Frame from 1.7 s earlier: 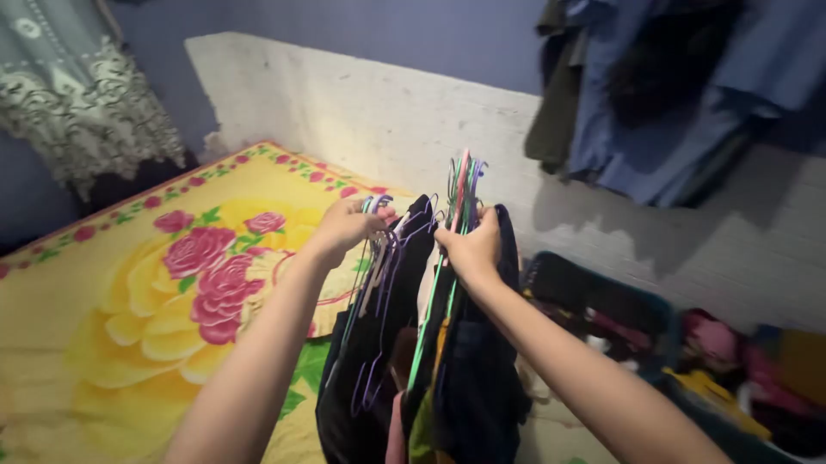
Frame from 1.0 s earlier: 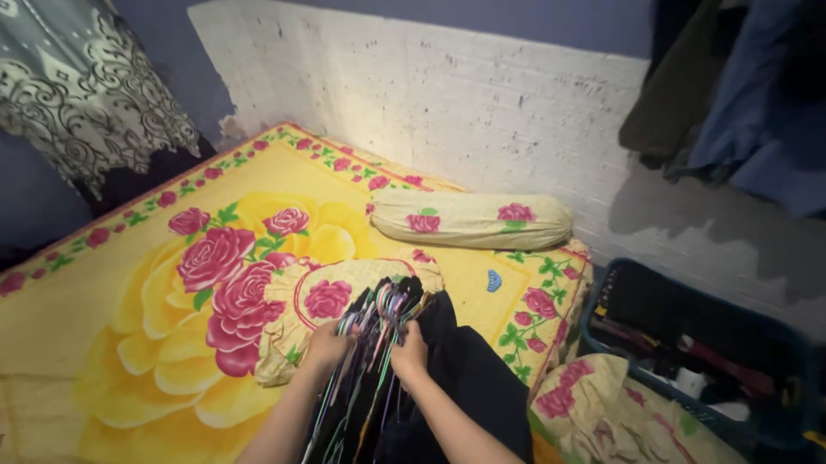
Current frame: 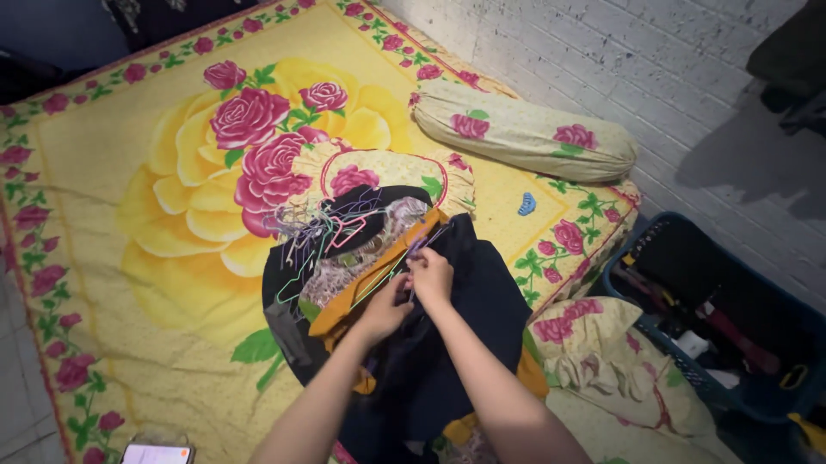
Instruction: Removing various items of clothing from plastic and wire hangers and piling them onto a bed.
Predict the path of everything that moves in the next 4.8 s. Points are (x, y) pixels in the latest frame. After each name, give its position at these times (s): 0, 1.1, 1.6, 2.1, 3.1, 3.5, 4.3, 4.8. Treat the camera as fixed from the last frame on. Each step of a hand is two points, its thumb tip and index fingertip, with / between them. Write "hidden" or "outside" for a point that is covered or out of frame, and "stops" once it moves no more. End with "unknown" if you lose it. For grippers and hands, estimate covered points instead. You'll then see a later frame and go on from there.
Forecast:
navy garment with white tag: (471, 322) (440, 339) (432, 340) (414, 336) (438, 338) (340, 352) (247, 452) (226, 437)
thin metal wire hanger: hidden (460, 287) (441, 288) (459, 264) (516, 188) (399, 229) (221, 365) outside
left hand: (415, 309)/(413, 276) (409, 282)/(401, 294) (404, 285)/(393, 279) (404, 252)/(403, 249) (427, 295)/(418, 282) (254, 408)/(230, 401) (57, 441)/(53, 437) outside/(7, 449)
right hand: (409, 261)/(411, 259) (453, 271)/(454, 273) (438, 264)/(435, 266) (434, 238)/(432, 241) (510, 176)/(500, 183) (378, 206)/(363, 221) (190, 284)/(185, 295) (200, 429)/(190, 452)

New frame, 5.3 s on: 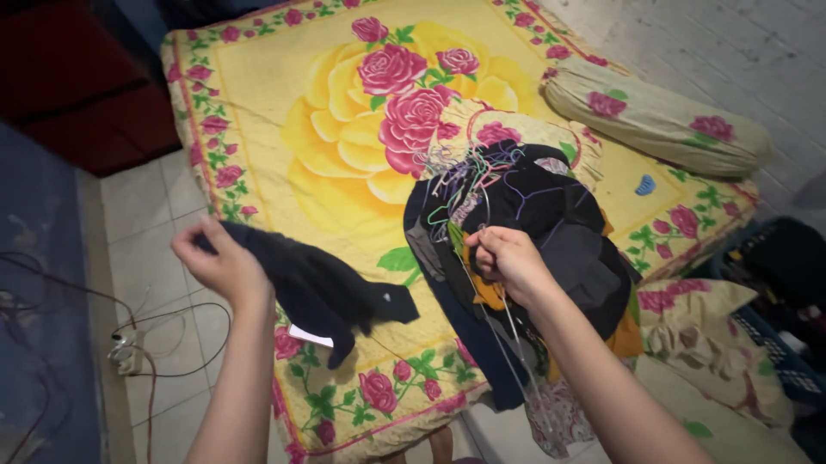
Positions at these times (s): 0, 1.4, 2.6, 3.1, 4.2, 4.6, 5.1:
navy garment with white tag: (316, 290) (329, 319) stops
thin metal wire hanger: (497, 303) (355, 263) (356, 231) stops
dark gray garment: (578, 264) (578, 264) (578, 264) (550, 263) (370, 267) (334, 301) (347, 298)
purple hanger: (536, 206) (536, 206) (519, 212) (509, 210) (409, 192) (406, 199) (390, 199)
left hand: (200, 220)/(200, 228) (315, 241)/(303, 245) (414, 243)/(419, 247) (460, 259)/(463, 263) (344, 237)/(368, 208) (268, 240)/(279, 248) (305, 326)/(299, 337)
right hand: (481, 231)/(471, 246) (396, 294)/(387, 275) (490, 267)/(498, 269) (482, 267)/(481, 273) (432, 171)/(427, 162) (436, 175)/(425, 164) (406, 192)/(405, 187)

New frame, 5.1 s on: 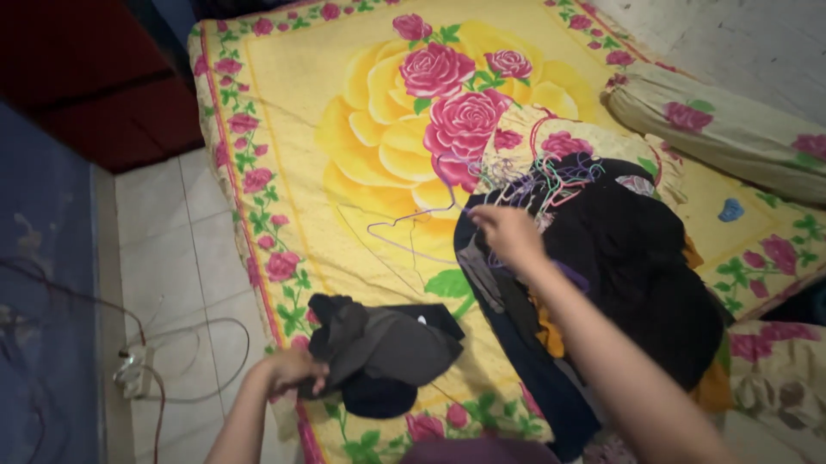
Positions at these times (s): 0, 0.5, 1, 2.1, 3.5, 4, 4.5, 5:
dark gray garment: (381, 345) (384, 374) stops
purple hanger: (445, 226) (388, 250) (409, 283) stops
black shirt: (632, 277) (632, 277) (632, 277) (640, 369) (524, 306) (575, 334) (601, 378) (579, 362)
purple hanger: hidden hidden hidden hidden (605, 235) (680, 210) (653, 238) (635, 213)
left hand: (326, 377)/(317, 391) (298, 380)/(304, 374) (304, 374)/(304, 368) (487, 334)/(488, 324) (273, 178)/(281, 161) (499, 233)/(517, 201) (610, 310)/(621, 293) (515, 312)/(508, 291)
right hand: (474, 219)/(472, 213) (402, 246)/(402, 242) (462, 246)/(490, 233) (514, 356)/(508, 350) (638, 270)/(650, 258) (667, 230)/(671, 237) (641, 265)/(658, 260) (619, 238)/(631, 192)

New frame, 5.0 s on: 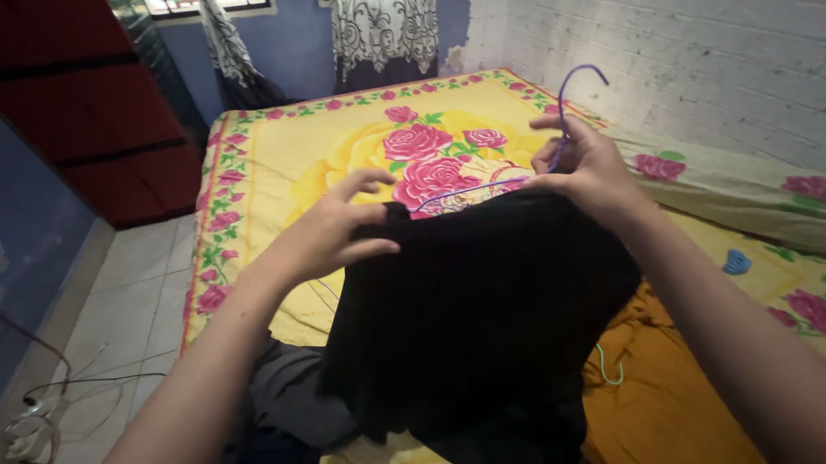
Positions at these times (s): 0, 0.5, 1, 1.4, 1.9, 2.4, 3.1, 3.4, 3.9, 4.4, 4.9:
black shirt: (471, 316) (473, 290) (477, 329) (486, 371) (486, 371) (486, 371) (427, 382) (446, 368) (326, 348) (237, 380) (237, 380)
purple hanger: (549, 168) (564, 135) (524, 91) (507, 166) (337, 235) (344, 253) stops
mustard yellow shirt: (652, 387) (652, 387) (652, 387) (652, 387) (652, 387) (652, 387) (652, 387) (652, 387) (612, 376) (647, 273) (423, 252)
green hanger: (603, 361) (603, 361) (603, 361) (603, 361) (603, 361) (603, 361) (603, 361) (608, 350) (596, 331) (541, 208) (454, 42)
left hand: (395, 253)/(388, 229) (362, 194)/(336, 188) (446, 285)/(414, 265) (446, 189)/(428, 132) (286, 221)/(287, 217) (238, 269)/(230, 257) (437, 363)/(447, 339) (430, 324)/(433, 310) (326, 299)/(320, 256) (415, 281)/(423, 225) (308, 156)/(324, 157)
right hand: (526, 186)/(530, 134) (555, 130)/(545, 125) (595, 45)/(598, 46) (494, 121)/(489, 118) (453, 244)/(446, 258) (410, 259)/(421, 248) (447, 320)/(441, 309) (558, 336)/(552, 327) (566, 331)/(565, 325) (521, 176)/(496, 187) outside/(460, 18)

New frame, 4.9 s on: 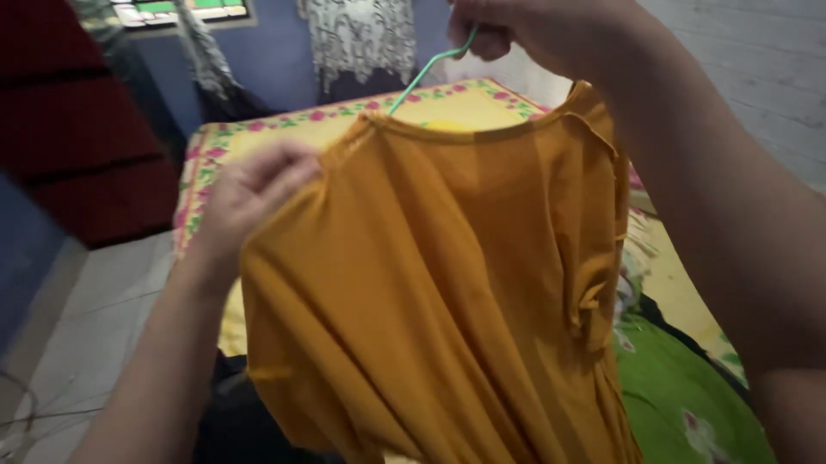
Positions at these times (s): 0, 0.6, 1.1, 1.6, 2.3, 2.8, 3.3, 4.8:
mustard yellow shirt: (445, 284) (393, 290) (441, 409) (441, 409) (429, 416) (407, 408) (247, 390) (271, 402)
green hanger: (458, 54) (471, 68) (386, 228) (361, 329) (314, 287) stops
green patterned dress: (671, 387) (671, 387) (671, 387) (671, 387) (671, 387) (671, 387) (567, 341) (504, 348)
left hand: (307, 173)/(323, 173) (210, 219)/(209, 215) (285, 230)/(261, 208) (283, 302)/(274, 297) (374, 379)/(371, 354) (341, 342)/(351, 342) (153, 284)/(134, 299) (354, 248)/(344, 250)
right hand: (458, 0)/(460, 29) (504, 32)/(505, 30) (382, 153)/(381, 159) (385, 317)/(379, 314) (461, 379)/(456, 365) (418, 304)/(426, 304) (455, 344)/(461, 339) (449, 159)/(471, 178)

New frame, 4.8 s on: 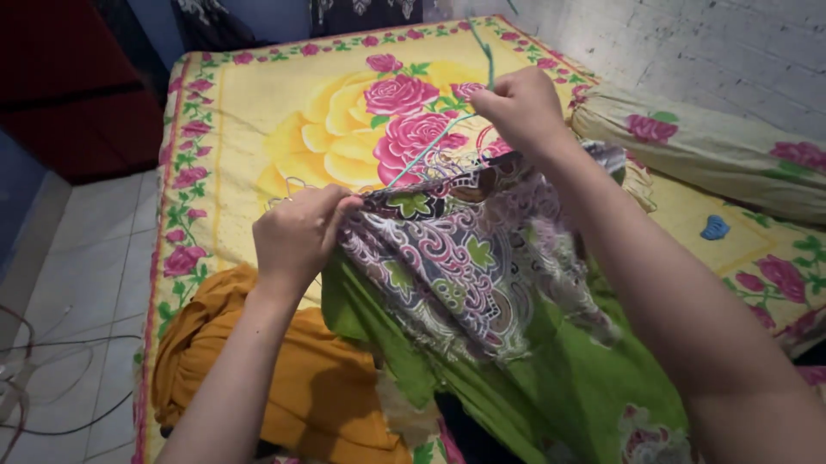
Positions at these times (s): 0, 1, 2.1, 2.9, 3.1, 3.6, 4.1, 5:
green patterned dress: (516, 309) (505, 360) (505, 360) (482, 356) (485, 350) (375, 280) (201, 232) (272, 336)
green hanger: (471, 113) (418, 102) (324, 221) stops
left hand: (358, 198)/(346, 200) (321, 167)/(261, 134) (269, 287)/(269, 287) (438, 341)/(405, 281) (430, 285)/(420, 281) (272, 196)/(241, 183) (141, 250)/(105, 225) (256, 354)/(217, 331)
right hand: (470, 94)/(493, 118) (455, 44)/(474, 89) (367, 242)/(360, 246) (424, 271)/(429, 265) (411, 243)/(416, 228) (474, 369)/(471, 367) (225, 179)/(202, 164) (522, 302)/(520, 261)

